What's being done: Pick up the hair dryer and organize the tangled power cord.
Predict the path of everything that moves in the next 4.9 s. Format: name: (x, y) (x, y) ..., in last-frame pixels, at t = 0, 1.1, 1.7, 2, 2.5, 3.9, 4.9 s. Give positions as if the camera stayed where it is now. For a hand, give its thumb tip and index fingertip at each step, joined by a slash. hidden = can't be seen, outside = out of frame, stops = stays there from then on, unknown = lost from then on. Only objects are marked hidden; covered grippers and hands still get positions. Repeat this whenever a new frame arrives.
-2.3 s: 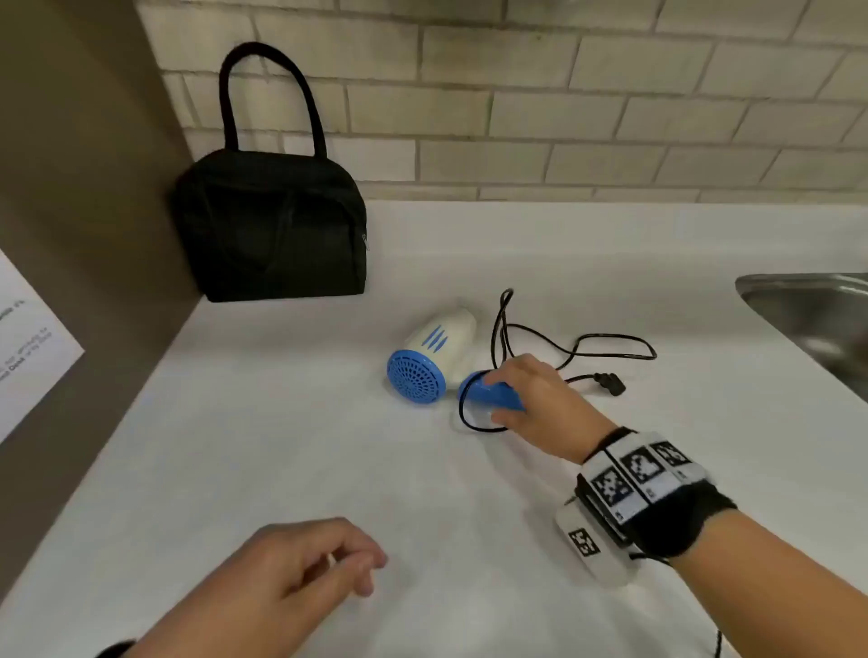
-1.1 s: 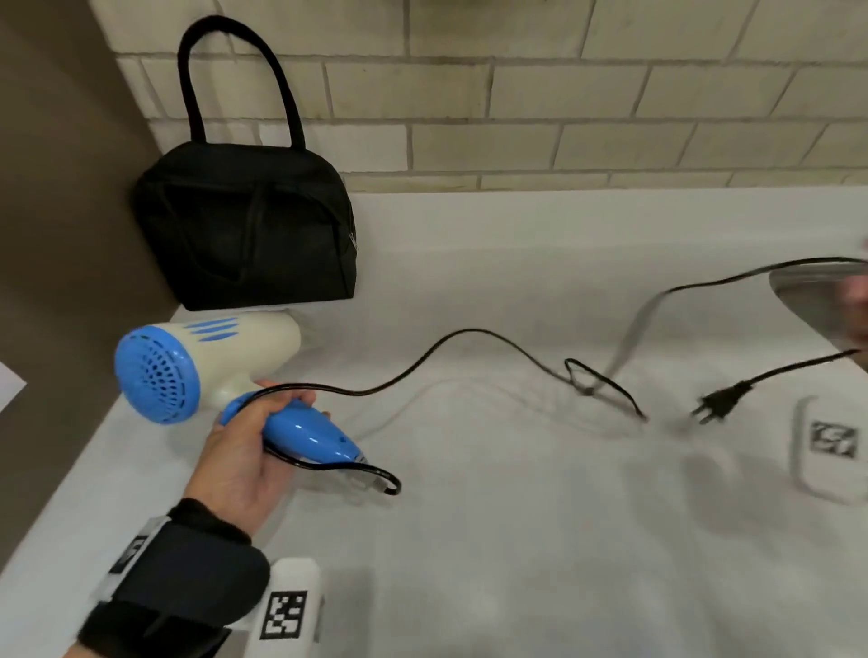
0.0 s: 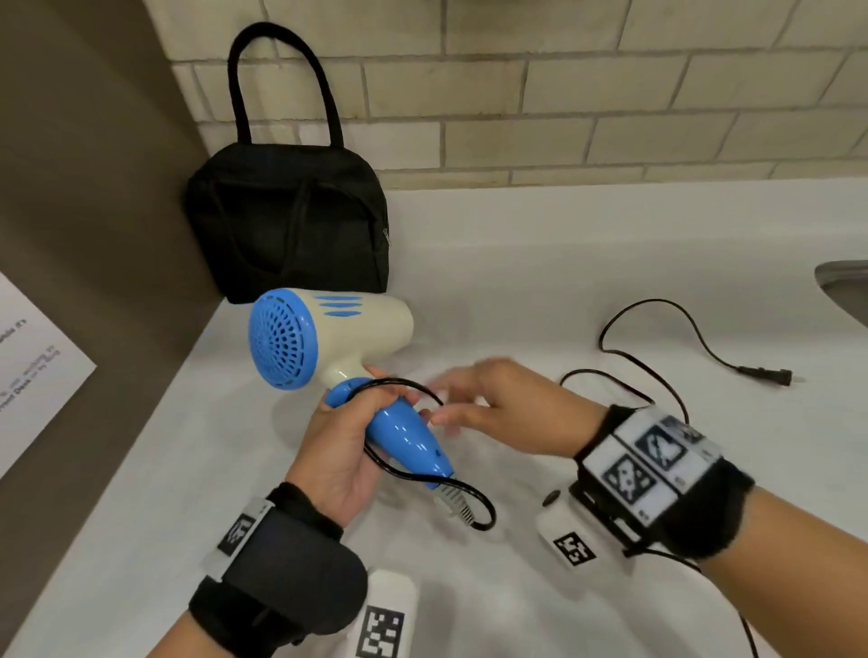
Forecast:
white and blue hair dryer: (350, 355) (341, 373) (315, 362) stops
black power cord with plug: (597, 372) (598, 409) (555, 434) (439, 370) (527, 323) (511, 461) (508, 398)
left hand: (401, 386)/(400, 386) (363, 402)/(359, 411) (358, 370)/(350, 364) (449, 350)/(454, 402) (437, 317)/(474, 349) (387, 375)/(379, 368) (439, 381)/(469, 355)
right hand: (422, 419)/(410, 392) (787, 290)/(777, 275) (512, 297)/(483, 299) (462, 329)/(428, 311) (626, 398)/(586, 300) (509, 369)/(488, 296) (405, 459)/(417, 471)

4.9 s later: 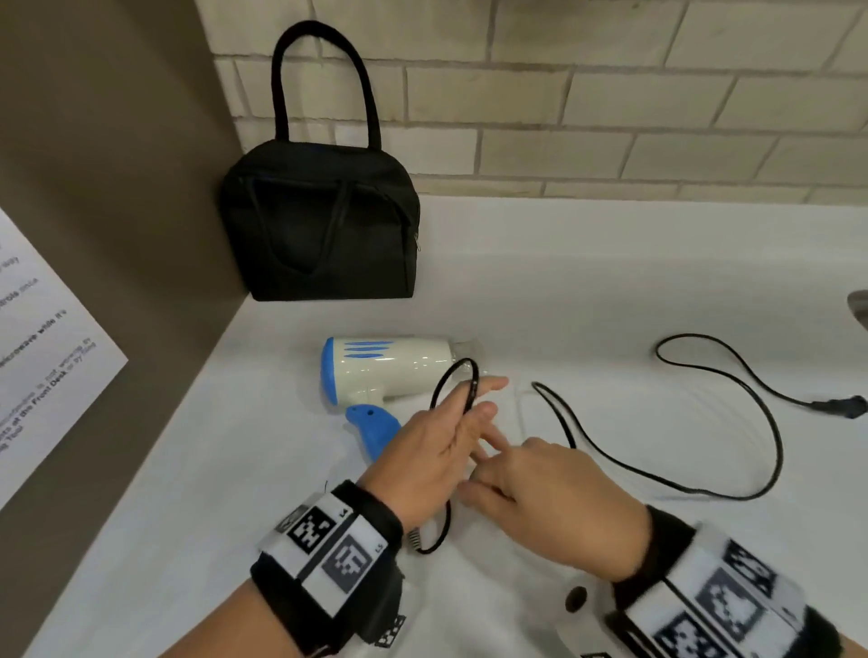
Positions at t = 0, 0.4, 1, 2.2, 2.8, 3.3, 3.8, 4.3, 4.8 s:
black power cord with plug: (563, 421) (559, 443) (522, 447) (480, 389) (481, 414) (481, 400) (450, 432) (462, 437) (489, 457)
left hand: (493, 399)/(522, 373) (487, 393)/(521, 363) (477, 434)/(493, 409) (370, 368)/(402, 416) (413, 386)/(439, 433) (395, 377)/(421, 433) (426, 356)/(446, 413) (470, 402)/(489, 443) (483, 406)/(492, 453)
right hand: (449, 476)/(456, 488) (479, 558)/(472, 561) (483, 455)/(496, 462) (496, 403)/(482, 394) (439, 386)/(455, 426) (478, 354)/(483, 352) (456, 436)/(449, 437) (450, 505)/(468, 558) (495, 433)/(476, 434)

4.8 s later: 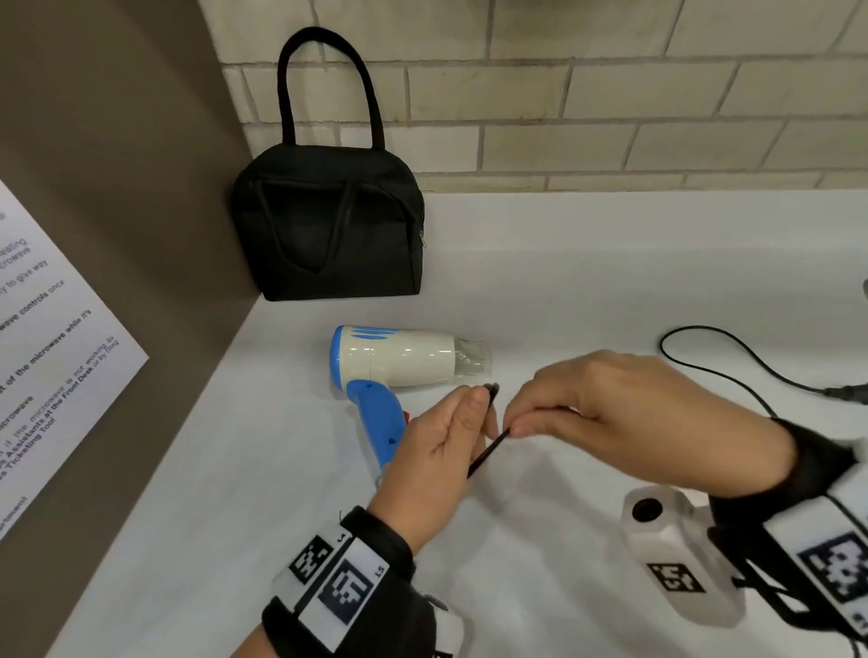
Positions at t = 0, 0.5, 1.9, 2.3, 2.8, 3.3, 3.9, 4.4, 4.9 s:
black power cord with plug: (491, 441) (501, 446) (498, 430) (493, 453) (451, 416) (468, 415) (446, 403) (466, 390) (490, 411)
left hand: (484, 392)/(495, 439) (465, 383)/(461, 452) (513, 403)/(507, 444) (481, 397)/(463, 477) (395, 361)/(406, 415) (423, 362)/(447, 405) (388, 356)/(408, 405) (492, 403)/(501, 445) (480, 389)/(476, 447)
right hand: (495, 416)/(478, 419) (489, 395)/(467, 397) (471, 517)/(478, 498) (522, 368)/(491, 358) (501, 410)/(458, 408) (489, 384)/(485, 404) (506, 402)/(503, 419) (529, 541)/(526, 540) (490, 437)/(498, 375)

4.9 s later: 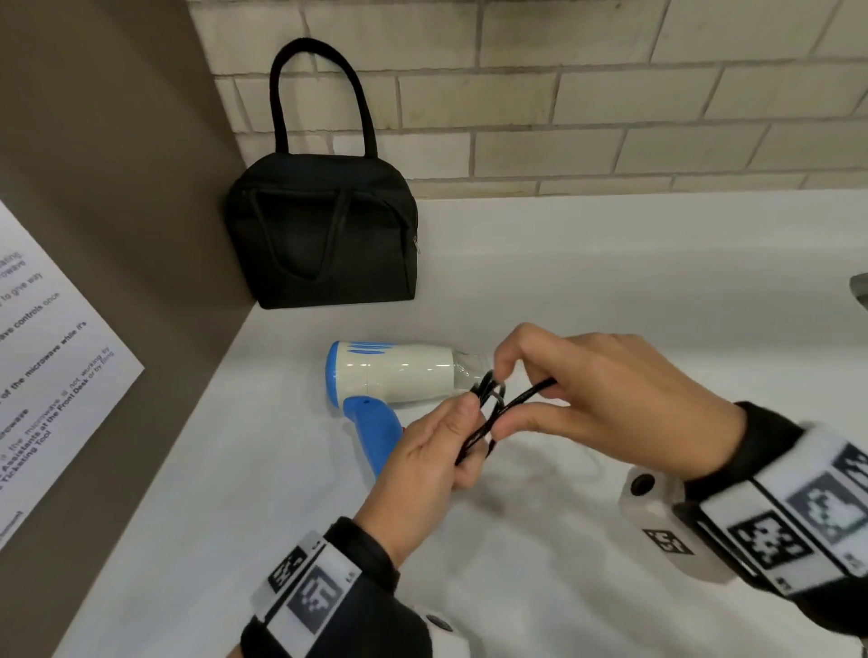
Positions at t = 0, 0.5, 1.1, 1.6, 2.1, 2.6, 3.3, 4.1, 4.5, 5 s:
black power cord with plug: (486, 414) (485, 431) (486, 463) (448, 430) (441, 395) (533, 382) (542, 430) (452, 442) (442, 435) (447, 430)
left hand: (475, 392)/(473, 450) (462, 382)/(450, 447) (449, 383)/(431, 436) (393, 369)/(384, 423) (391, 340)/(395, 401) (541, 368)/(541, 413) (519, 368)/(474, 430) (435, 379)/(438, 433) (412, 371)/(424, 344) (417, 363)/(445, 357)
right hand: (486, 440)/(492, 378) (465, 398)/(467, 398) (462, 411)/(456, 396) (537, 399)/(529, 399) (520, 425)/(491, 414) (536, 434)/(527, 405) (522, 332)/(519, 336) (454, 374)/(429, 405) (449, 477)/(425, 357) (431, 422)/(435, 358)

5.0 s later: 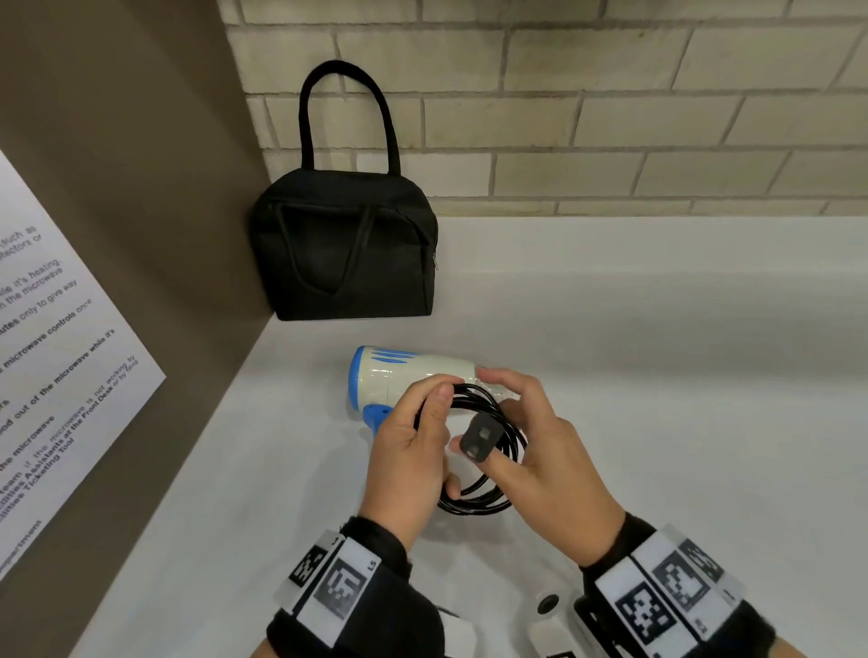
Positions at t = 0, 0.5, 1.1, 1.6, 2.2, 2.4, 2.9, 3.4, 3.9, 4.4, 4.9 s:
black power cord with plug: (475, 450) (481, 451) (516, 476) (469, 458) (473, 452) (478, 457) (473, 446) (463, 445) (500, 489) (493, 465) (502, 483)
left hand: (444, 381)/(473, 375) (461, 396)/(479, 399) (502, 421)/(526, 426) (456, 392)/(470, 403) (458, 388)/(479, 410) (469, 393)/(485, 415) (448, 387)/(459, 385) (421, 384)/(441, 401) (497, 433)/(506, 433) (480, 405)/(484, 408) (487, 420)/(517, 400)
right hand: (458, 442)/(465, 377) (494, 392)/(488, 393) (484, 319)/(488, 363) (466, 433)/(457, 437) (491, 398)/(471, 378) (464, 423)/(458, 377) (468, 405)/(463, 394) (458, 452)/(449, 467) (480, 405)/(448, 370) (495, 405)/(475, 426) (508, 485)/(481, 378)

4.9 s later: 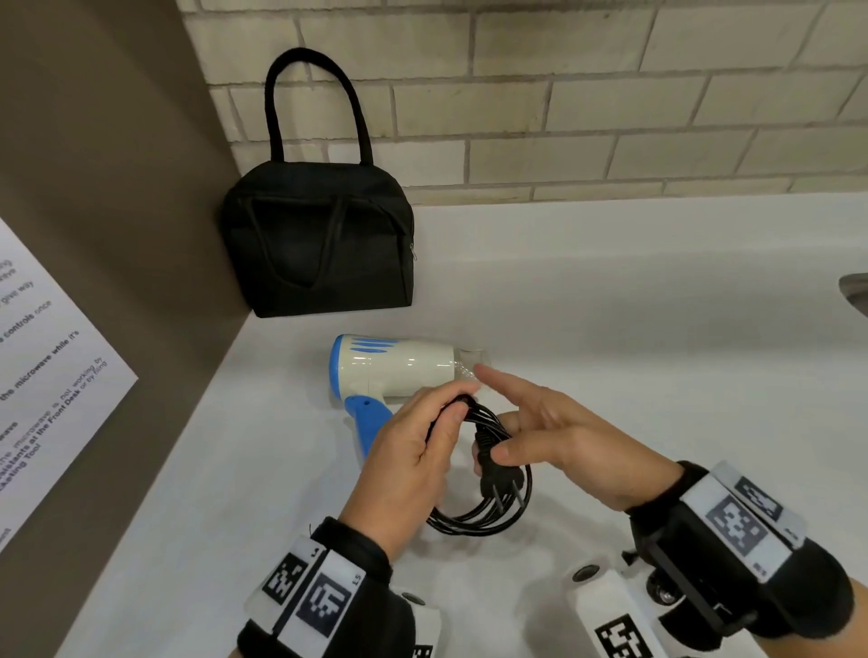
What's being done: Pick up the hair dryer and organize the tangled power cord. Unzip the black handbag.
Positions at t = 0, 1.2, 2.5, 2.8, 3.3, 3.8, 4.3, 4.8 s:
white and blue hair dryer: (391, 377) (391, 377) (391, 377) (391, 377) (414, 379) (534, 388) stops
black power cord with plug: (479, 465) (481, 449) (465, 465) (440, 480) (412, 476) (562, 489) (580, 486) hidden
left hand: (462, 404)/(491, 383) (458, 387)/(474, 374) (430, 452)/(446, 459) (409, 467)/(427, 462) (397, 469)/(393, 412) (529, 474)/(504, 431) (316, 264)/(317, 226) (334, 214)/(326, 186)
right hand: (484, 466)/(457, 363) (489, 370)/(470, 360) (532, 375)/(498, 396) (493, 397)/(481, 409) (441, 403)/(436, 403) (598, 422)/(567, 412) (571, 476)/(577, 453) unknown

